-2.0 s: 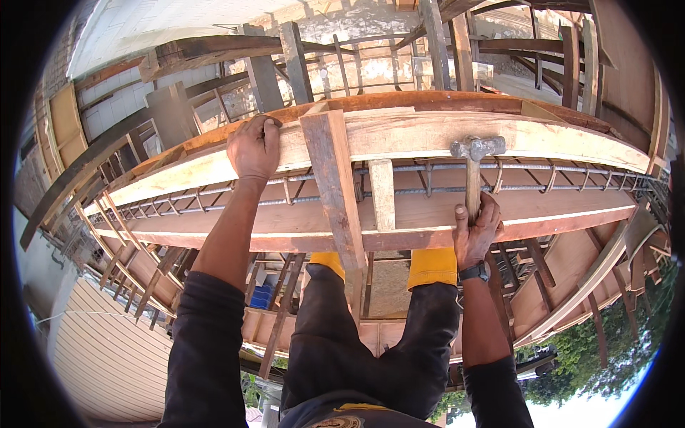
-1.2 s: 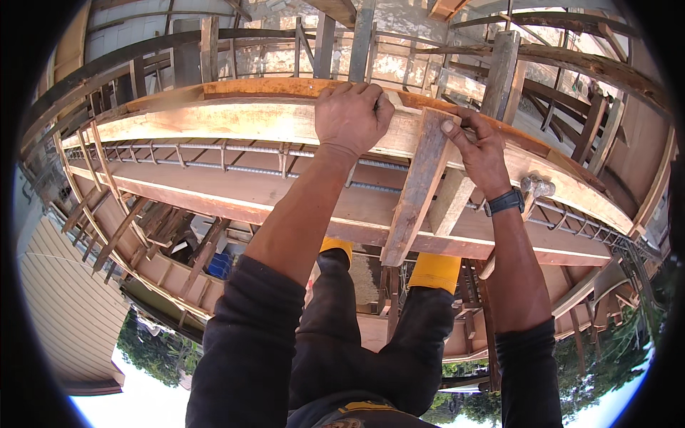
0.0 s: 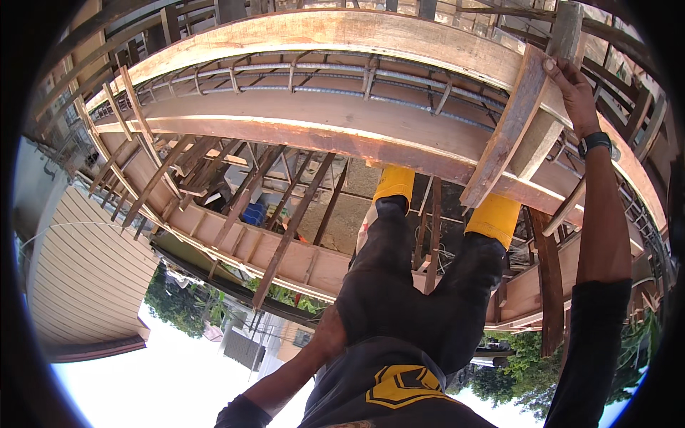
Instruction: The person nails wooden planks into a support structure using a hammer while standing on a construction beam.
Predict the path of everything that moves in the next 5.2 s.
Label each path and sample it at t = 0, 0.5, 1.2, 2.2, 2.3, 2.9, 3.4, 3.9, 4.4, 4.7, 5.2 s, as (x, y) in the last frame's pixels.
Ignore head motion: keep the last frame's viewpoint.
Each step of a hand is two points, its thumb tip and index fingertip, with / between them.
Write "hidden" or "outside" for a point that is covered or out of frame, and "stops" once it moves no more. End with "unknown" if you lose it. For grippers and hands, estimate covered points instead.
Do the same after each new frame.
ball-peen hammer with wooden handle: (577, 194) (577, 194) (577, 194) (587, 172) (586, 172) (586, 175) (551, 140) (569, 170) (567, 152) (564, 167) (538, 147)
steel nail: hidden hidden (493, 216) (540, 82) (540, 82) (539, 84) (539, 86) (539, 88) (540, 90) (542, 92) hidden
left hand: (355, 328)/(358, 307) (324, 314)/(325, 311) (484, 215)/(481, 213) (521, 73)/(523, 66) (521, 73)/(524, 66) (521, 74)/(525, 70) (525, 80)/(528, 71) (520, 81)/(525, 72) (522, 85)/(530, 73) (523, 84)/(527, 76) (517, 81)/(524, 75)
right hand: (547, 62)/(549, 58) (539, 65)/(542, 67) (486, 240)/(487, 226) (574, 187)/(588, 188) (575, 186)/(587, 188) (575, 200)/(560, 197) (550, 184)/(544, 176) (545, 195)/(542, 183) (555, 191)/(543, 185) (547, 192)/(542, 182) (536, 189)/(532, 181)

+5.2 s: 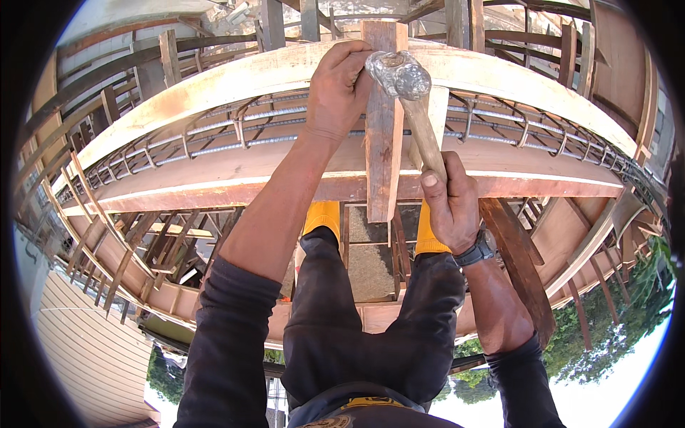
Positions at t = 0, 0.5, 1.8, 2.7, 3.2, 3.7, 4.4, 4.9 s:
ball-peen hammer with wooden handle: (420, 126) (432, 121) (497, 143) (493, 143) (518, 50) (502, 32) (498, 73) hidden
left hand: (372, 68)/(377, 58) (372, 67)/(372, 57) (339, 21)/(320, 21) (320, 28)/(303, 45) (322, 37)/(312, 49) (325, 35)/(318, 46) (322, 35)/(309, 51) unknown
right hand: (426, 172)/(430, 167) (429, 163)/(432, 160) (477, 165)/(492, 163) (473, 171)/(492, 161) (520, 70)/(522, 58) (507, 32)/(517, 36) (487, 97)/(502, 87) (491, 160)/(503, 147)

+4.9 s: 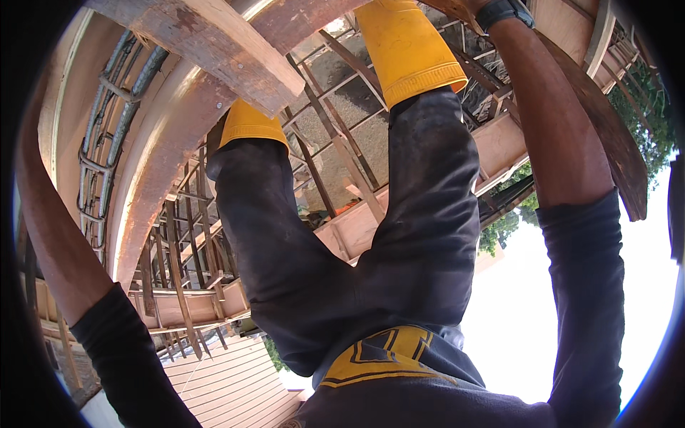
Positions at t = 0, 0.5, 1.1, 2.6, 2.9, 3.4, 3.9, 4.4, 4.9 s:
ball-peen hammer with wooden handle: hidden hidden outside hidden (624, 76) (655, 140) (659, 134) hidden hidden
right hand: outside outside outside outside (639, 126)/(644, 112) (631, 165)/(633, 145) (630, 167)/(634, 145) (634, 170)/(638, 155) unknown

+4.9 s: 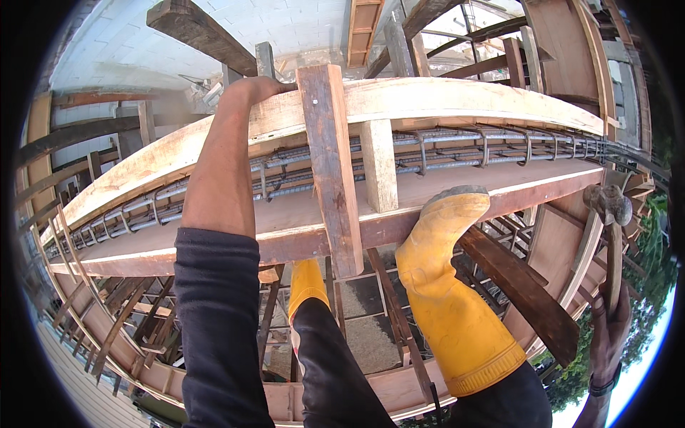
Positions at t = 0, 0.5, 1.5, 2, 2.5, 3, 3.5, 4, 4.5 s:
ball-peen hammer with wooden handle: (614, 251) (429, 194) (436, 136) (415, 97) (370, 127) (408, 125) (353, 141) (364, 136) (345, 140)
left hand: (292, 93)/(281, 93) (292, 90)/(281, 93) (281, 88)/(276, 86) (281, 90)/(275, 90) (299, 87)/(273, 88) (300, 77)/(271, 82) (301, 71)/(271, 79) (298, 58)/(260, 62) (303, 69)/(271, 77)
right hand: (595, 293)/(600, 278) (437, 187)/(427, 211) (453, 159)/(461, 140) (445, 129)/(449, 136) (367, 189)/(363, 191) (362, 213)/(362, 203) (353, 203)/(356, 201) (330, 185)/(348, 176) (331, 194)/(351, 175)

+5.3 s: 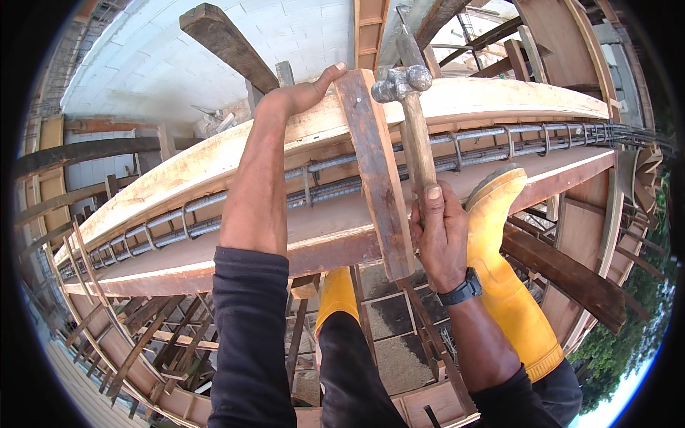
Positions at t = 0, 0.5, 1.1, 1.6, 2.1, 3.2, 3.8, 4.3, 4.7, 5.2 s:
ball-peen hammer with wooden handle: (417, 137) (454, 77) (476, 64) (462, 69) (405, 134) (477, 124) (394, 136) (516, 125) (602, 267) (600, 260)
right hand: (431, 188)/(415, 200) (469, 97)/(480, 118) (491, 60)/(520, 86) (469, 90)/(480, 100) (407, 188)/(419, 192) (413, 180)/(426, 180) (404, 177)/(417, 181) (550, 179)/(560, 195) (603, 311)/(609, 301) (598, 300)/(603, 299)

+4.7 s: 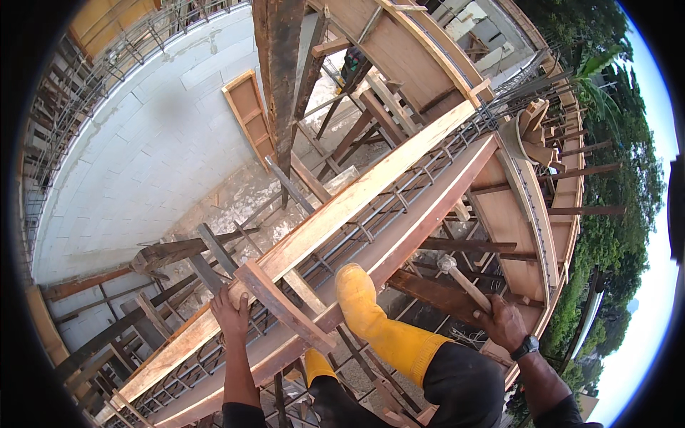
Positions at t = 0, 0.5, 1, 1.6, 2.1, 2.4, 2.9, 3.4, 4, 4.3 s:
ball-peen hammer with wooden handle: (467, 287) (466, 280) (478, 274) (479, 271) (484, 272) (484, 271) (484, 270) (468, 258) (315, 302) (297, 294)
left hand: (243, 295)/(225, 285) (302, 426)/(294, 413) outside outside outside outside outside (258, 280)/(255, 276) stops
right hand: (479, 316)/(489, 304) (475, 308)/(484, 303) (483, 298)/(491, 299) (482, 298)/(493, 296) (486, 298)/(496, 294) (487, 297)/(493, 295) (486, 298)/(492, 290) (468, 312)/(476, 298) (317, 333)/(329, 338) (302, 322)/(311, 325)

